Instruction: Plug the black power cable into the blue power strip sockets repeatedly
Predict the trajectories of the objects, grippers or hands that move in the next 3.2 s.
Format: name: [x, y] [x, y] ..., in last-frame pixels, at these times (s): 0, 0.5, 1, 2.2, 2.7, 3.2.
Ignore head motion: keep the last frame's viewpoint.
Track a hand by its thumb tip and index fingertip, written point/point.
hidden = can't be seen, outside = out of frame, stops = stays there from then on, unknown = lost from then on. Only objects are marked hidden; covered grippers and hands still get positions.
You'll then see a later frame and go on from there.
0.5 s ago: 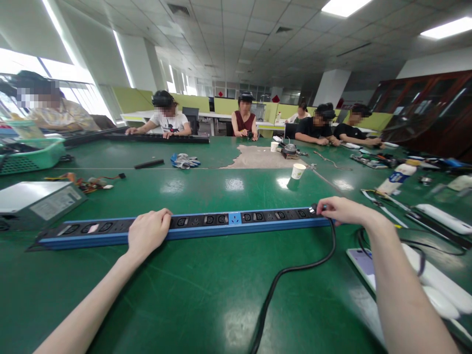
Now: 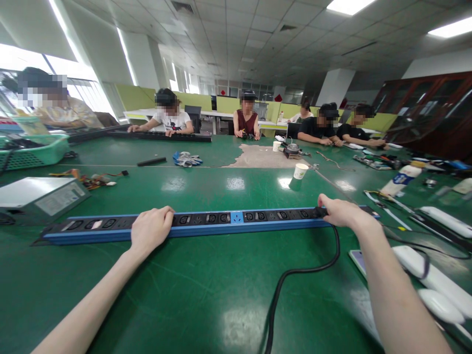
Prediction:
black power cable with plug: [313, 270] [312, 271] [312, 271] [315, 270] [344, 266] [346, 267]
right hand: [327, 218]/[321, 209] [319, 212]/[318, 210] [319, 212]/[317, 209] [315, 211]/[324, 212] [351, 197]/[362, 200] [348, 207]/[355, 208]

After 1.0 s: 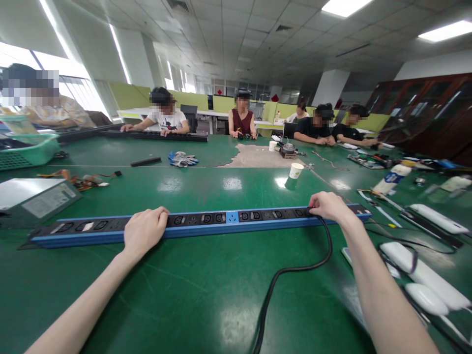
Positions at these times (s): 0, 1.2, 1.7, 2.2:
black power cable with plug: [306, 268] [309, 267] [337, 263] [339, 264]
right hand: [313, 210]/[312, 208] [309, 210]/[318, 210] [343, 195]/[354, 198] [341, 206]/[348, 206]

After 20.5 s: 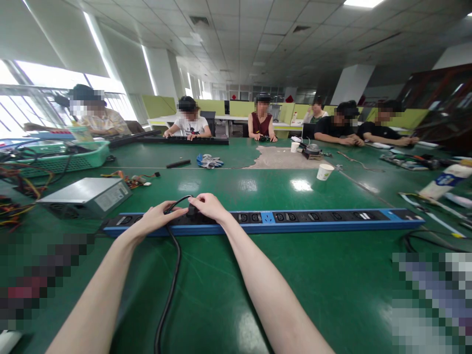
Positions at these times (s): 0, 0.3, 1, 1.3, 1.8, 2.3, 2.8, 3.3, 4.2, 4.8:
black power cable with plug: [179, 258] [179, 258] [180, 258] [180, 259] [180, 257] [198, 255] [220, 252] [210, 264] [264, 264] [255, 275]
left hand: [185, 210]/[179, 204] [186, 211]/[180, 205] [177, 206]/[178, 208] [174, 210]/[176, 213] [169, 203]/[172, 207] [170, 202]/[173, 210] [182, 197]/[185, 201] [236, 207]/[231, 217] [287, 278]/[269, 293] [210, 207]/[209, 209]
right hand: [187, 199]/[193, 208] [187, 200]/[196, 208] [187, 208]/[200, 210] [184, 212]/[201, 212] [184, 212]/[199, 214] unknown

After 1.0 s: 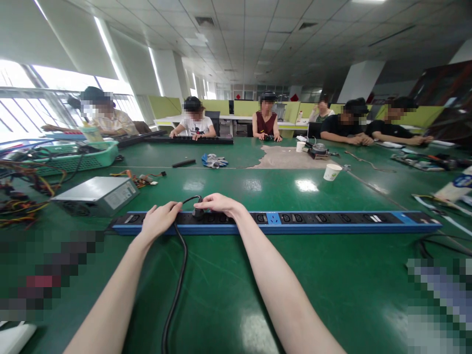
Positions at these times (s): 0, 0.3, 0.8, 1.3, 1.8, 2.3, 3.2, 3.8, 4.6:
black power cable with plug: [185, 258] [185, 259] [186, 257] [204, 255] [225, 253] [216, 265] [270, 266] [261, 276] [247, 280]
left hand: [182, 206]/[183, 207] [179, 209]/[182, 212] [175, 203]/[177, 206] [176, 201]/[179, 209] [187, 197]/[190, 201] [242, 208]/[237, 217] [296, 282]/[276, 296] [215, 207]/[214, 209] [216, 211]/[216, 215]

